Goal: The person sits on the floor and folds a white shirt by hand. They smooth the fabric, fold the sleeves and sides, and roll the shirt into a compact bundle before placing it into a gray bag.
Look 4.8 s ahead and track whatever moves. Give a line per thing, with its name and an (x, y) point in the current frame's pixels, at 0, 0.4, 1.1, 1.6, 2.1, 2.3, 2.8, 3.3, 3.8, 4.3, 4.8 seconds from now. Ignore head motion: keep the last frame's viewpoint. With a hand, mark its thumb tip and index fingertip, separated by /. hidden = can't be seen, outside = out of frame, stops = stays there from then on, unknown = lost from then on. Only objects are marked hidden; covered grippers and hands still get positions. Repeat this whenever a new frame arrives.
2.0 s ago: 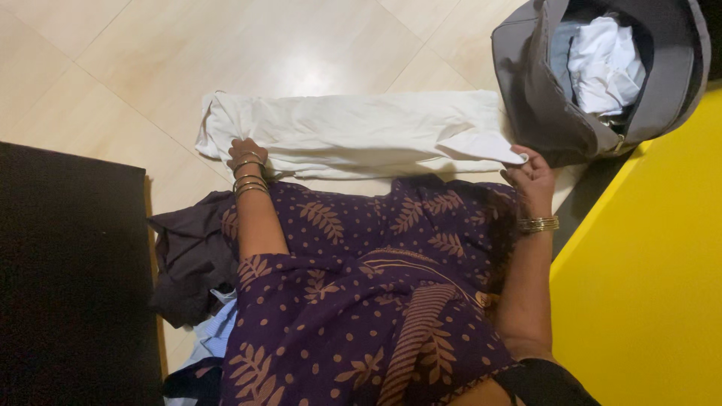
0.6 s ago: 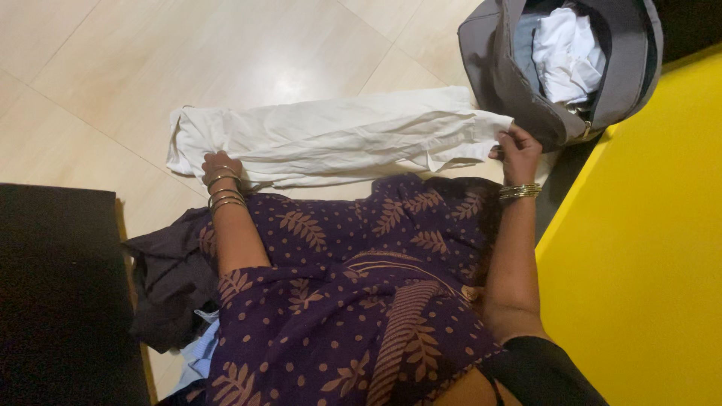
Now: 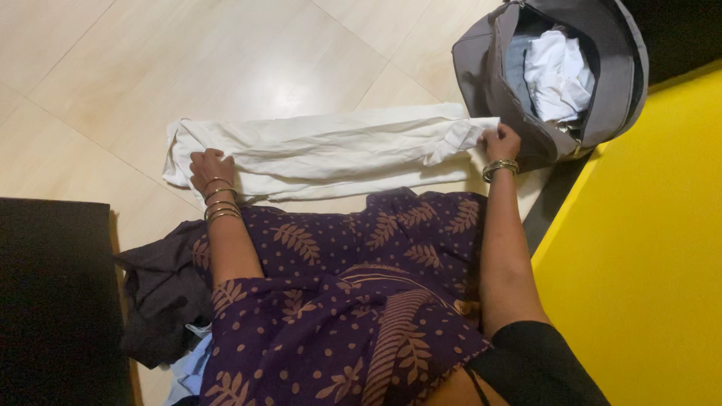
left hand: (231, 160)/(220, 156) (237, 163)/(236, 152) (232, 152)/(227, 138) (249, 145)/(218, 131) (258, 142)/(231, 126) (245, 142)/(212, 137) (310, 159)/(292, 132) (370, 216)/(361, 196) (379, 227)/(369, 227) (375, 226)/(362, 231) (367, 214)/(357, 192)
right hand: (485, 129)/(484, 126) (466, 130)/(469, 120) (419, 151)/(439, 126) (398, 173)/(410, 144) (398, 173)/(410, 144) (399, 173)/(410, 144) (403, 170)/(417, 142) (392, 188)/(396, 170) (368, 216)/(383, 217) (372, 227)/(382, 225) (367, 221)/(376, 222)

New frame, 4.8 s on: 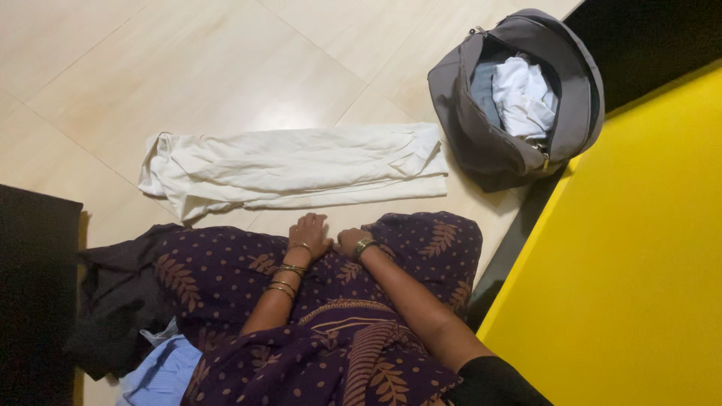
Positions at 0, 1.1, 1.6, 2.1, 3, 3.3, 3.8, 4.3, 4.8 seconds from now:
left hand: (331, 239)/(322, 216) (334, 251)/(301, 197) stops
right hand: (333, 245)/(343, 246) (348, 180)/(365, 156) (436, 158)/(461, 148) (384, 169)/(398, 145) (343, 183)/(355, 159) (359, 173)/(375, 153) (341, 186)/(355, 160) (373, 169)/(387, 150) (357, 186)/(360, 166)

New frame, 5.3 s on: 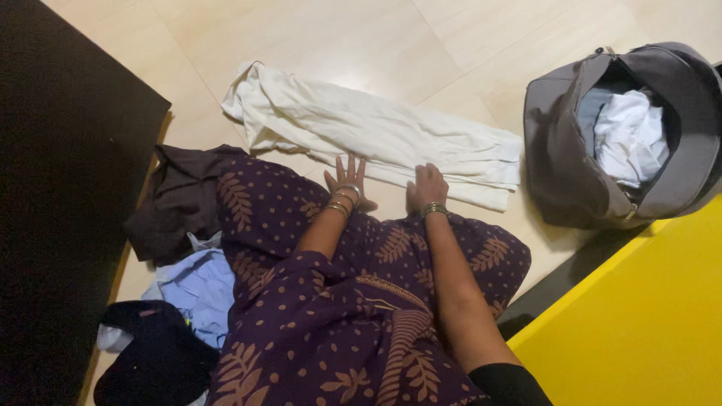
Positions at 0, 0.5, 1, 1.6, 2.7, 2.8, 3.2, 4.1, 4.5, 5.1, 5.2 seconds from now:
white shirt: (370, 136) (370, 136) (370, 136) (378, 140) (375, 142) (374, 140) (372, 142) (366, 140) (377, 145) (367, 149) (369, 151)
left hand: (374, 213)/(362, 159) (330, 153)/(323, 129) (316, 130)/(299, 100) (309, 133)/(284, 114) (309, 140)/(286, 110) (308, 142)/(286, 109) (307, 147)/(286, 112) (310, 137)/(288, 105) (282, 179)/(273, 160) (287, 179)/(280, 168) (289, 179)/(283, 170)
right hand: (409, 183)/(418, 167) (408, 191)/(415, 178) (413, 190)/(418, 179) (417, 186)/(421, 180) (435, 169)/(461, 156) (443, 168)/(471, 158) (383, 170)/(396, 145) (494, 172)/(514, 179) (504, 168)/(527, 156) (442, 176)/(443, 169) (466, 172)/(467, 168)

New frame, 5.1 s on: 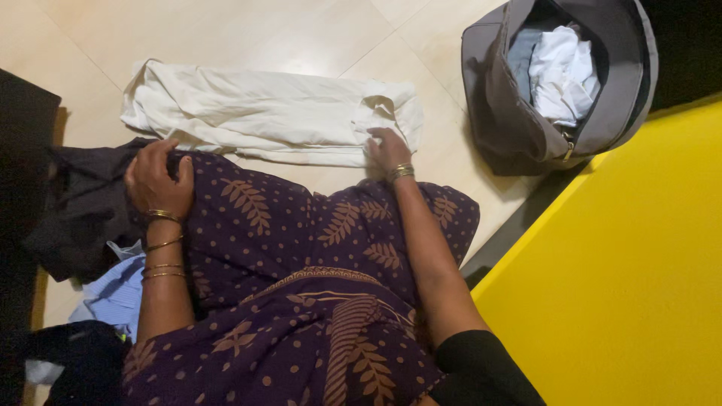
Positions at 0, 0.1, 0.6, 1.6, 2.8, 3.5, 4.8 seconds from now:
white shirt: (272, 116) (275, 118) (273, 115) (268, 122) (331, 124) (309, 121) (305, 119)
left hand: (187, 161)/(176, 149) (189, 161)/(180, 151) (189, 161)/(182, 156) (192, 164)/(186, 157) (191, 160)/(189, 157) (189, 160)/(186, 157) (326, 180)/(328, 165)
right hand: (372, 139)/(372, 131) (396, 131)/(397, 128) (398, 119)/(411, 105) (346, 145)/(364, 115) (439, 126)/(458, 120) (400, 124)/(409, 111) (357, 143)/(371, 118)

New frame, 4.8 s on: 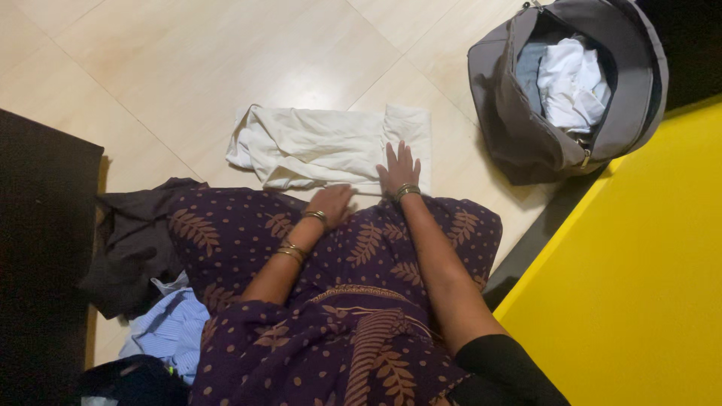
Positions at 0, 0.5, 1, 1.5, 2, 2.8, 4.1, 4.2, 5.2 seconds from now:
white shirt: (329, 149) (329, 149) (329, 151) (331, 147) (339, 158) stops
left hand: (352, 205)/(353, 190) (368, 224)/(381, 189) (368, 224)/(382, 193) (369, 210)/(369, 179) (358, 198)/(348, 174) (362, 203)/(350, 175) (340, 212)/(333, 194) (340, 212)/(334, 192) (344, 208)/(343, 200)
right hand: (378, 167)/(390, 143) (382, 162)/(386, 142) (405, 151)/(416, 137) (420, 162)/(428, 155) (363, 189)/(359, 172) (381, 173)/(384, 173) (341, 197)/(332, 182) (342, 198)/(334, 183) (347, 197)/(347, 188)

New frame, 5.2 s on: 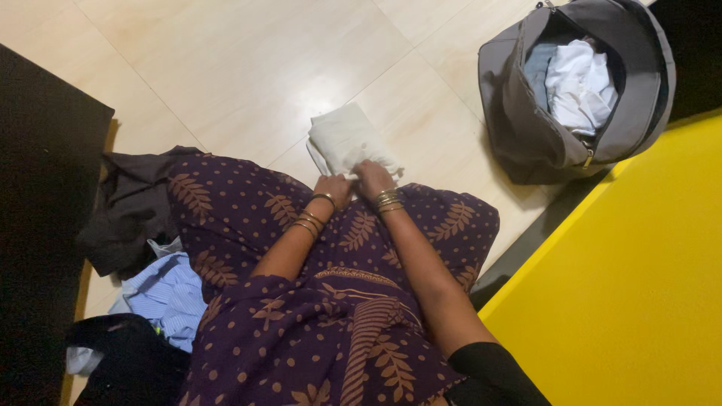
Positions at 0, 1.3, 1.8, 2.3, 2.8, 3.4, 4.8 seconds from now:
white shirt: (351, 144) (357, 150) (347, 161) stops
left hand: (349, 195)/(349, 186) (339, 164)/(340, 158) (344, 192)/(342, 182) (346, 190)/(342, 184) (349, 162)/(340, 144) (353, 158)/(338, 131) (349, 159)/(342, 132)
right hand: (354, 184)/(354, 175) (363, 185)/(375, 167) (378, 179)/(374, 168) (398, 183)/(401, 177) (378, 160)/(394, 141) (366, 156)/(375, 135) (340, 154)/(357, 129)

